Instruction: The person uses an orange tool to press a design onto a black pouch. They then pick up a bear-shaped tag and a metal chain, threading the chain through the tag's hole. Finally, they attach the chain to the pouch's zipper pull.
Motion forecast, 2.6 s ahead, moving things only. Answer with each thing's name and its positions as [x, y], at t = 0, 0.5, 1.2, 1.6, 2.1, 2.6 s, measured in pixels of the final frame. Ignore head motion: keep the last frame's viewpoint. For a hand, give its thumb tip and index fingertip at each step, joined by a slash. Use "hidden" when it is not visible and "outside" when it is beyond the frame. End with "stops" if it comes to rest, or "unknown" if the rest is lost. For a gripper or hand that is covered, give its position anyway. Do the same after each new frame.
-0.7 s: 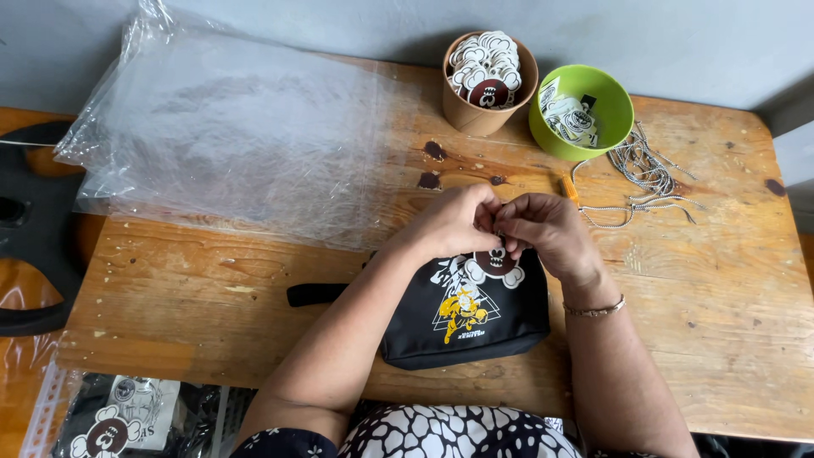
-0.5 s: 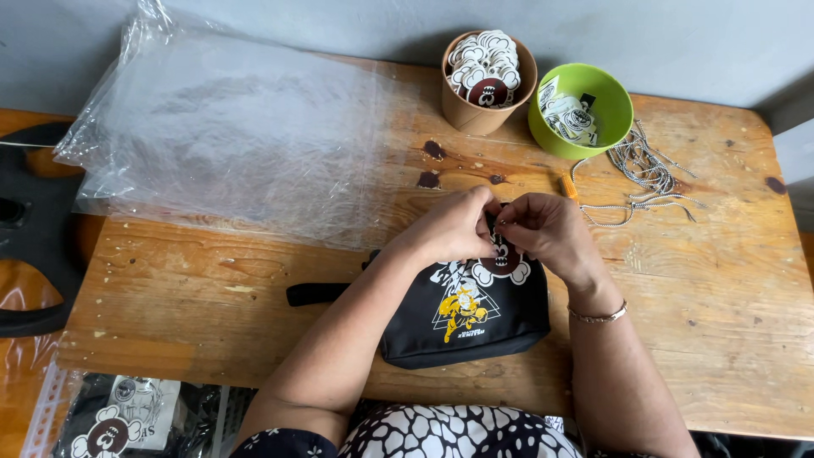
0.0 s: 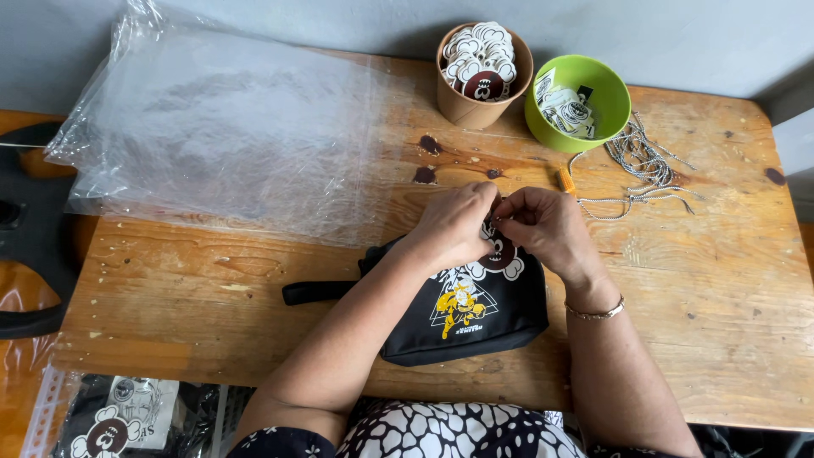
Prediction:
left hand: [487, 249]/[490, 209] [481, 240]/[484, 213] [485, 198]/[496, 205] [488, 202]/[489, 206] [483, 200]/[483, 205] [491, 201]/[480, 203]
right hand: [499, 226]/[498, 214] [498, 216]/[497, 208] [496, 202]/[492, 198] [494, 202]/[492, 199] [494, 209]/[491, 202] [495, 202]/[497, 202]

